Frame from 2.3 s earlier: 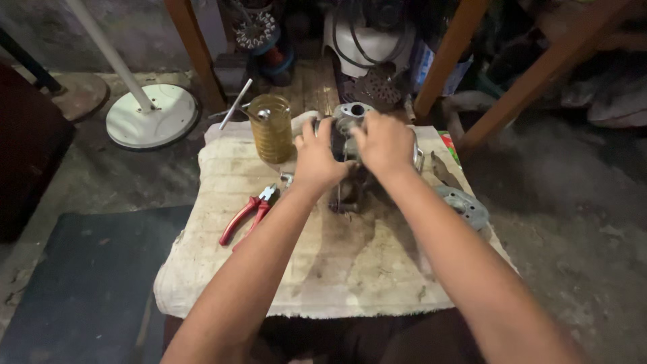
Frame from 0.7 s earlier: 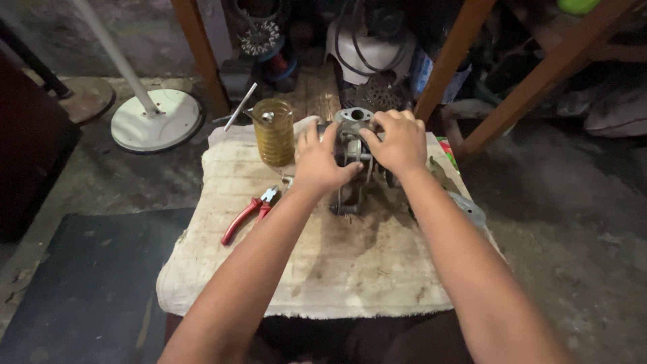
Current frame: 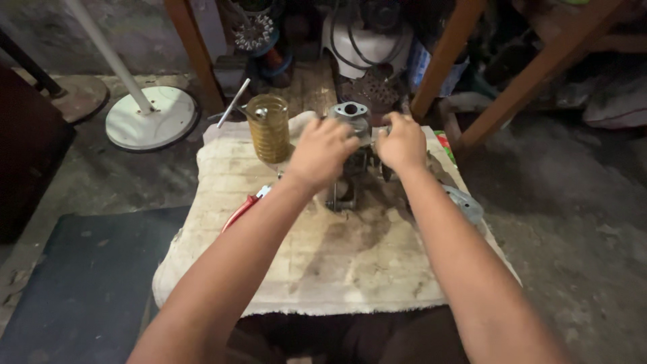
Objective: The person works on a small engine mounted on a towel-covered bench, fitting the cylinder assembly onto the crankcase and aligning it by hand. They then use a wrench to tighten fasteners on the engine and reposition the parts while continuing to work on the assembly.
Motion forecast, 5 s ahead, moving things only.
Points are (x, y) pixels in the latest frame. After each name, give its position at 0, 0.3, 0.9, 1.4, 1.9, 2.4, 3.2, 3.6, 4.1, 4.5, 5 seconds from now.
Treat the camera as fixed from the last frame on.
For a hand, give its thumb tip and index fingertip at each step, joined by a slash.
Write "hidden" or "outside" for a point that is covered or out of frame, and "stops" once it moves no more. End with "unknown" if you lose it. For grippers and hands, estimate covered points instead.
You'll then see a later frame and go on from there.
left hand: (342, 154)/(354, 146) (346, 138)/(347, 132) (363, 168)/(354, 127) (375, 189)/(343, 117) (363, 209)/(353, 134) (350, 216)/(345, 137) (341, 196)/(340, 123) (339, 177)/(337, 114) (346, 176)/(336, 133) (347, 184)/(345, 126) (347, 172)/(340, 116)
right hand: (382, 128)/(385, 119) (377, 131)/(375, 127) (385, 136)/(381, 132) (384, 136)/(378, 134) (394, 142)/(385, 138) (386, 142)/(379, 137) (379, 142)/(376, 138) (378, 140)/(371, 138) (381, 138)/(378, 129) stops

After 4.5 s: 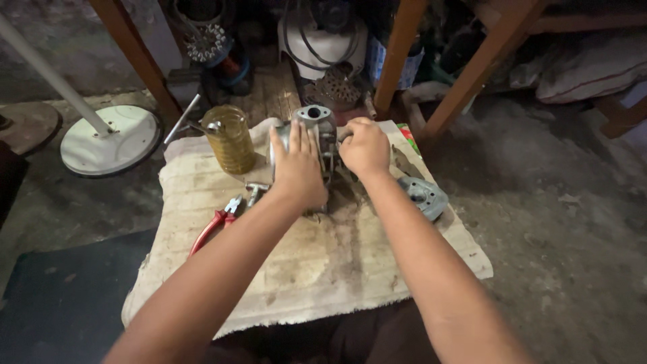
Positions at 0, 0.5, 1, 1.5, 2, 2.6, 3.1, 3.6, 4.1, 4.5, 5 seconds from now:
left hand: (320, 186)/(310, 128) (318, 174)/(305, 119) (317, 187)/(308, 126) (312, 200)/(309, 134) (308, 201)/(308, 137) (310, 217)/(306, 142) (310, 175)/(312, 136) (298, 180)/(298, 149) (312, 183)/(309, 155) (298, 166)/(301, 132) (316, 182)/(318, 155)

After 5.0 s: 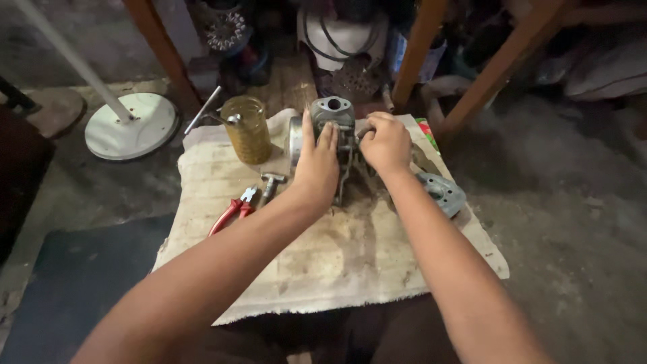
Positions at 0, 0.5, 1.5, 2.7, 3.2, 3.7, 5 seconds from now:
metal socket wrench: (268, 190) (268, 190) (268, 190) (268, 190) (268, 190) (267, 224) hidden
dark piece of sandpaper: hidden hidden (297, 123) (297, 119) (277, 120) (296, 183) (310, 201)
left hand: (330, 174)/(333, 148) (335, 165)/(335, 142) (304, 137)/(307, 111) (305, 128)/(302, 110) (280, 134)/(270, 108) (290, 206)/(291, 176) (318, 200)/(295, 188)
right hand: (373, 132)/(368, 126) (374, 129)/(369, 123) (364, 127)/(359, 127) (368, 139)/(363, 105) (369, 140)/(368, 110) (382, 142)/(376, 116) (374, 138)/(363, 115)

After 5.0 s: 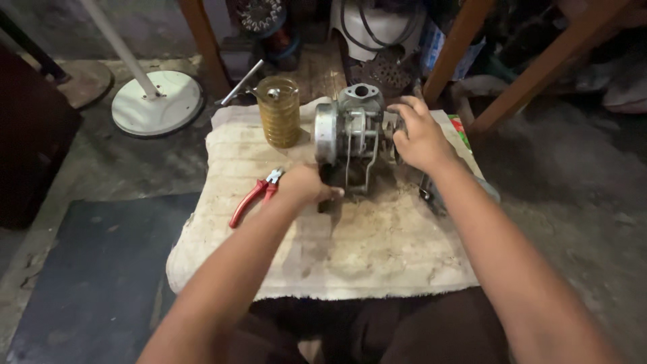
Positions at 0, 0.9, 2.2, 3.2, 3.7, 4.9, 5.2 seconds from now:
metal socket wrench: hidden (288, 190) hidden (316, 182) stops
dark piece of sandpaper: (329, 192) (316, 167) (325, 175) (330, 101) hidden hidden hidden
left hand: (337, 191)/(314, 178) (303, 181)/(305, 166) (310, 187)/(310, 178) (323, 118)/(317, 108) (351, 125)/(336, 91) (352, 146)/(349, 115) (350, 145)/(348, 116)
right hand: (402, 133)/(392, 108) (416, 141)/(407, 117) (397, 137)/(389, 117) (390, 136)/(397, 113) (387, 105)/(383, 80) (354, 132)/(371, 104) (354, 145)/(371, 112)

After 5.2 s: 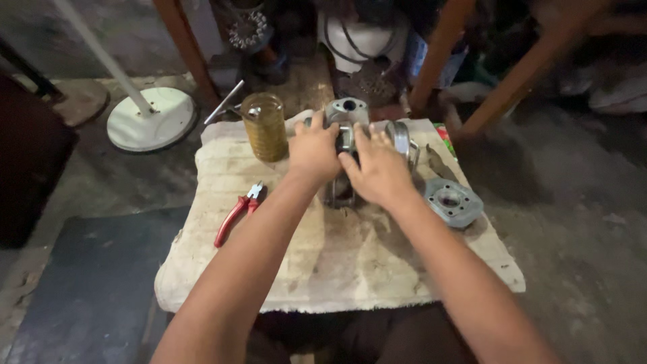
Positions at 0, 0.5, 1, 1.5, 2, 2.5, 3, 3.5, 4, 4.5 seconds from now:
left hand: (339, 155)/(336, 126) (344, 161)/(336, 127) (357, 171)/(341, 128) (357, 168)/(346, 126) (355, 171)/(337, 128) (357, 173)/(338, 127) (355, 172)/(337, 127) (351, 168)/(337, 125) (347, 164)/(336, 126) (353, 169)/(339, 128)
right hand: (342, 155)/(358, 123) (347, 154)/(364, 125) (371, 153)/(363, 134) (381, 135)/(374, 114) (363, 137)/(359, 131) (361, 132)/(362, 125) (360, 122)/(365, 122) (347, 132)/(359, 120) (350, 127)/(357, 116) (362, 146)/(357, 121)

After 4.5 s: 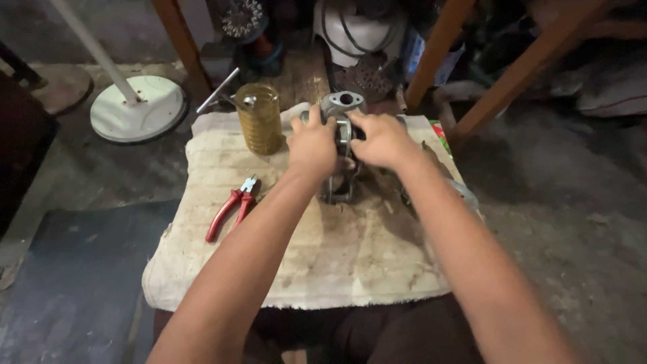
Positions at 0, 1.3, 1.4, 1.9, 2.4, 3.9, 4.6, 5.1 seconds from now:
left hand: (347, 165)/(334, 123) (343, 165)/(333, 124) (343, 166)/(332, 123) (336, 159)/(331, 119) (335, 155)/(333, 121) (342, 163)/(330, 123) (329, 152)/(327, 119) (330, 149)/(330, 118)
right hand: (357, 141)/(353, 117) (353, 126)/(355, 112) (355, 138)/(356, 117) (352, 130)/(352, 114) (351, 137)/(353, 118) (364, 126)/(366, 105) (342, 129)/(346, 108) (343, 127)/(343, 111)

